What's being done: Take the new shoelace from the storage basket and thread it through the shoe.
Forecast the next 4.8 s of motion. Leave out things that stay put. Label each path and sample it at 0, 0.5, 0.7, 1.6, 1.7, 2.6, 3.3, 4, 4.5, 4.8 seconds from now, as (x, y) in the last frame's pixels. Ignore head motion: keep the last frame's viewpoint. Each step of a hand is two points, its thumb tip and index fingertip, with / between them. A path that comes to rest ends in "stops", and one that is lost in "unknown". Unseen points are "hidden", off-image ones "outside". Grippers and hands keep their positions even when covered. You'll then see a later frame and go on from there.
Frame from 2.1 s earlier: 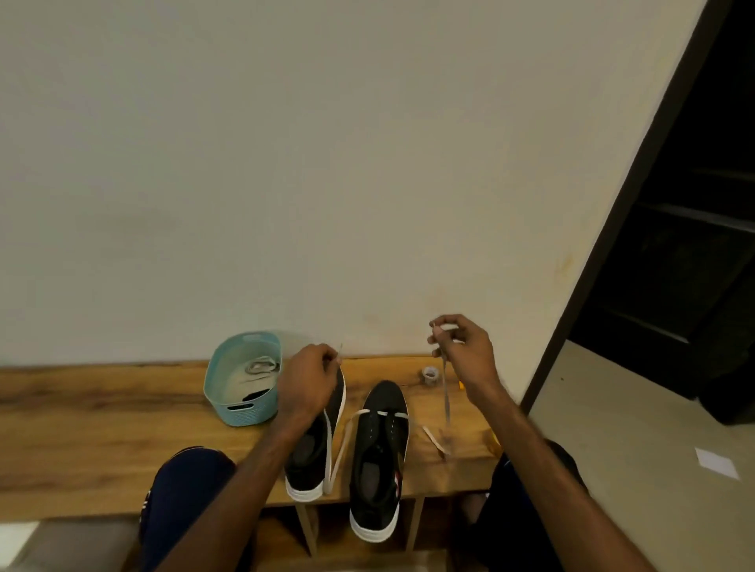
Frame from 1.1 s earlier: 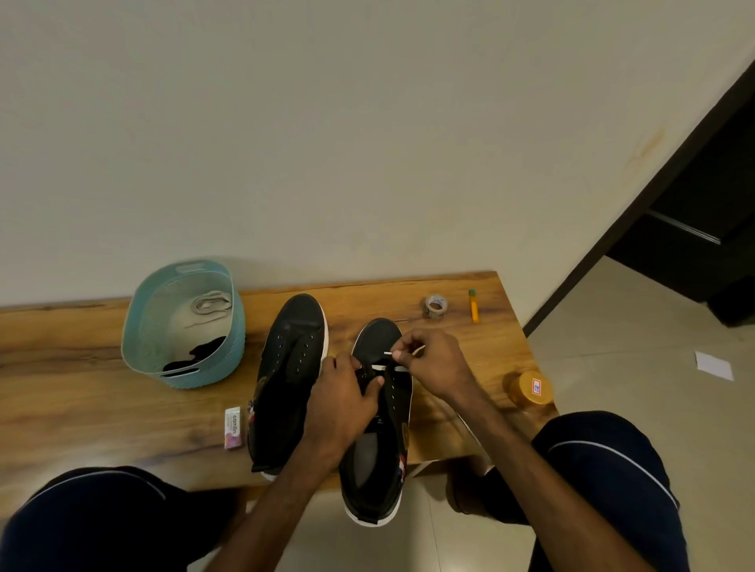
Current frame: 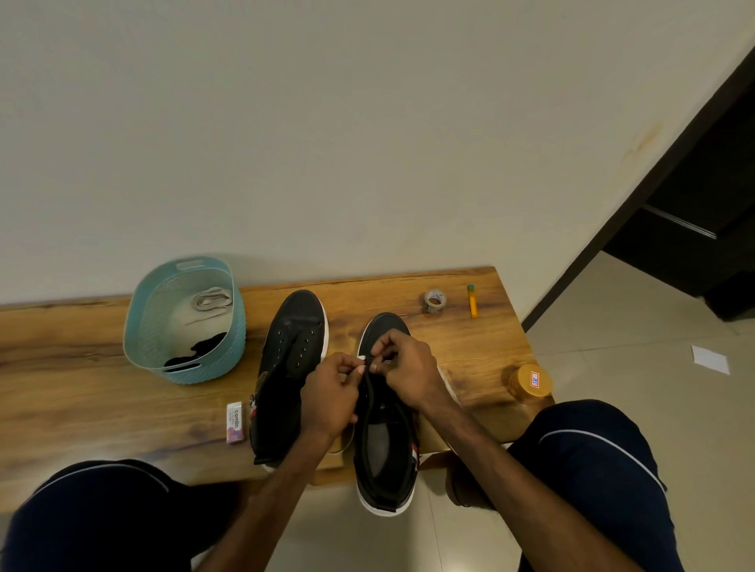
white shoelace: (365, 360) (349, 363) (351, 378) (361, 385) (352, 392) (361, 371) (337, 394) (359, 374) (353, 404) (358, 391)
left hand: (358, 364)/(361, 366) (298, 332)/(313, 332) (342, 346)/(339, 353) (355, 395)/(347, 414) (344, 406)/(338, 425) (352, 348)/(347, 368) (286, 308)/(299, 296) (345, 339)/(347, 335) (377, 356)/(385, 359) (369, 353)/(374, 355)
right hand: (372, 368)/(372, 358) (375, 381)/(386, 376) (378, 382)/(384, 381) (377, 382)/(382, 380) (376, 383)/(382, 380) (377, 383)/(384, 374) (345, 362)/(331, 374) (402, 328)/(399, 328) (383, 362)/(387, 355) (399, 354)/(403, 351)

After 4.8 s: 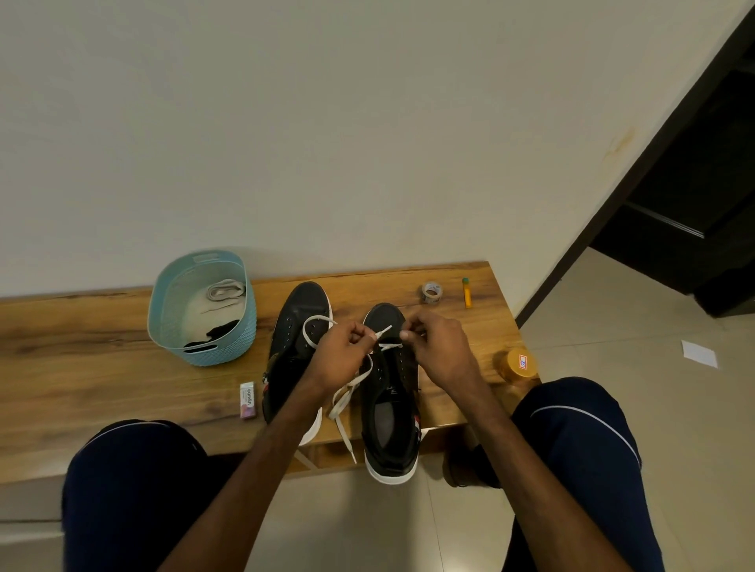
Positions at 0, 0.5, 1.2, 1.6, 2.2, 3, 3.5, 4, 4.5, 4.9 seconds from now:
white shoelace: (361, 368) (370, 348) (380, 349) (388, 348) (386, 349) (413, 352) (390, 347) (406, 352) (377, 351) (374, 351)
left hand: (371, 334)/(376, 337) (389, 345)/(388, 345) (398, 349)/(390, 336) (394, 369)/(359, 326) (375, 381)/(363, 363) (370, 379)/(361, 363) (382, 371)/(366, 355) (367, 362)/(367, 354) (359, 362)/(370, 356) (361, 357)/(367, 351)
right hand: (398, 336)/(401, 334) (414, 357)/(406, 359) (411, 346)/(404, 358) (458, 298)/(452, 298) (424, 331)/(417, 336) (453, 319)/(460, 334) (408, 356)/(416, 358) (416, 346)/(413, 338) (382, 361)/(379, 358) (382, 357)/(382, 355)

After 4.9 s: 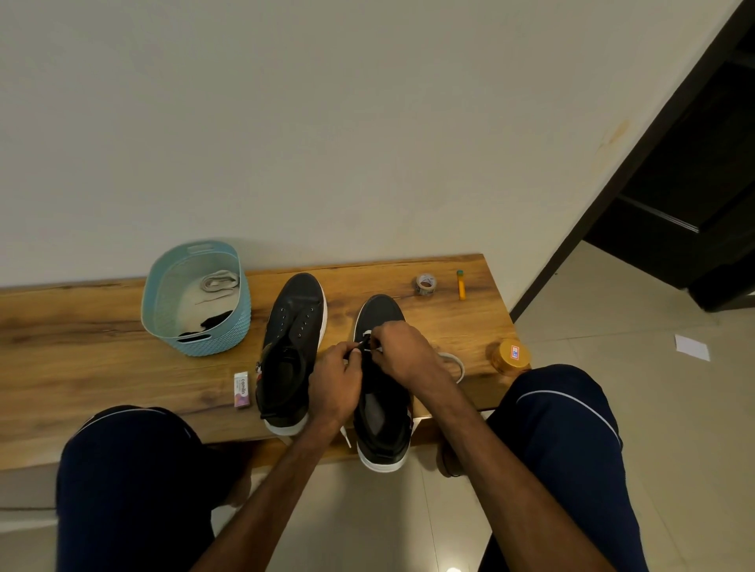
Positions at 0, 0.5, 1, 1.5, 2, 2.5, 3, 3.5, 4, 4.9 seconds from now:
white shoelace: (367, 341) (374, 348) (372, 343) (354, 350) (367, 349) (370, 353) (348, 352) (356, 341) (364, 350) (327, 336)
left hand: (354, 347)/(360, 341) (351, 343)/(353, 344) (355, 358)/(352, 353) (310, 301)/(313, 322) (356, 352)/(339, 349) (356, 339)/(357, 350) (336, 292)/(348, 288) (302, 304)/(303, 292) (357, 319)/(366, 310) (378, 335)/(391, 345)
right hand: (374, 347)/(375, 346) (357, 357)/(371, 341) (373, 371)/(401, 326) (376, 372)/(405, 324) (377, 372)/(406, 324) (377, 373)/(404, 327) (352, 346)/(369, 315) (396, 319)/(394, 315) (393, 338)/(391, 328) (384, 340)/(392, 332)

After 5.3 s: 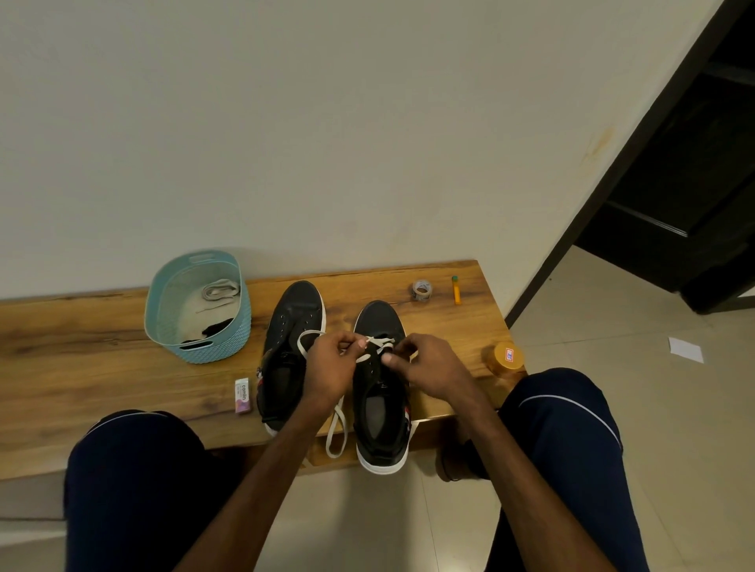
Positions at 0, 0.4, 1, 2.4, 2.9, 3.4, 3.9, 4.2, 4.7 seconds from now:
white shoelace: (368, 349) (375, 342) (377, 342) (373, 353) (386, 354) (379, 354) (377, 354) (383, 356) (383, 356)
left hand: (360, 340)/(365, 339) (383, 350)/(380, 351) (381, 348)/(381, 348) (382, 388)/(347, 366) (381, 384)/(357, 361) (356, 360)/(354, 367) (343, 352)/(339, 358) (386, 381)/(359, 358) (366, 371)/(361, 357)
right hand: (383, 360)/(395, 352) (406, 362)/(397, 354) (413, 366)/(399, 351) (403, 363)/(401, 362) (451, 372)/(457, 383) (404, 360)/(402, 378) (413, 356)/(415, 363) (441, 369)/(451, 357) (449, 370)/(442, 360)

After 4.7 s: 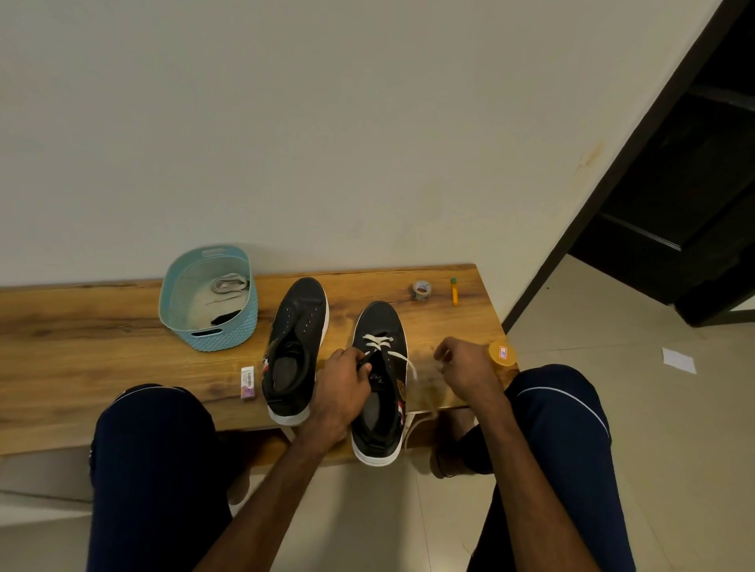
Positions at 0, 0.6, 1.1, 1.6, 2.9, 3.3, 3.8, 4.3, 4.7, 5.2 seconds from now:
white shoelace: (383, 348) (401, 349) (402, 347) (382, 350) (379, 343) (373, 343) (375, 342) (367, 355) stops
left hand: (366, 360)/(362, 349) (370, 355)/(364, 343) (388, 351)/(396, 370) (364, 342)/(361, 345) (365, 361)/(366, 351) (354, 361)/(362, 352) (361, 355)/(362, 355) (330, 335)/(334, 340) (343, 339)/(351, 362) (351, 387)/(342, 397)
right hand: (445, 363)/(439, 354) (423, 344)/(410, 353) (447, 325)/(448, 307) (440, 351)/(446, 334) (388, 343)/(389, 352) (373, 348)/(375, 349) (370, 352)/(374, 358) (369, 378)/(401, 338) (369, 380)/(405, 341) (371, 380)/(404, 344)

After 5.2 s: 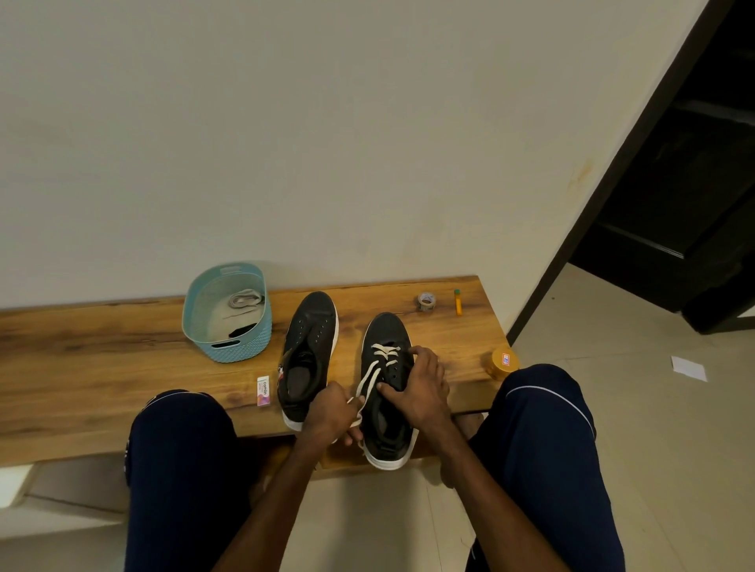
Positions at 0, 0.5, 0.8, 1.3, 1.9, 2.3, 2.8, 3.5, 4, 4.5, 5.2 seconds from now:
white shoelace: (376, 366) (377, 361) (356, 379) (358, 362) (380, 364) (380, 350) (377, 359) (389, 353) (391, 353) (391, 357) (394, 362)
left hand: (360, 393)/(352, 403) (360, 368)/(361, 381) (339, 327)/(361, 339) (317, 330)/(325, 327) (345, 356)/(328, 373) (378, 354)/(388, 364) (365, 359)/(366, 363) (392, 362)/(391, 360) (396, 364)/(392, 362) (393, 372)/(384, 353) (391, 386)/(347, 356)
right hand: (379, 386)/(410, 352) (377, 384)/(406, 349) (371, 380)/(390, 343) (364, 374)/(357, 379) (413, 357)/(412, 351) (379, 369)/(384, 364) (387, 392)/(403, 374) (411, 384)/(402, 366) (414, 384)/(402, 365) (396, 367)/(399, 370) (483, 304)/(478, 305)

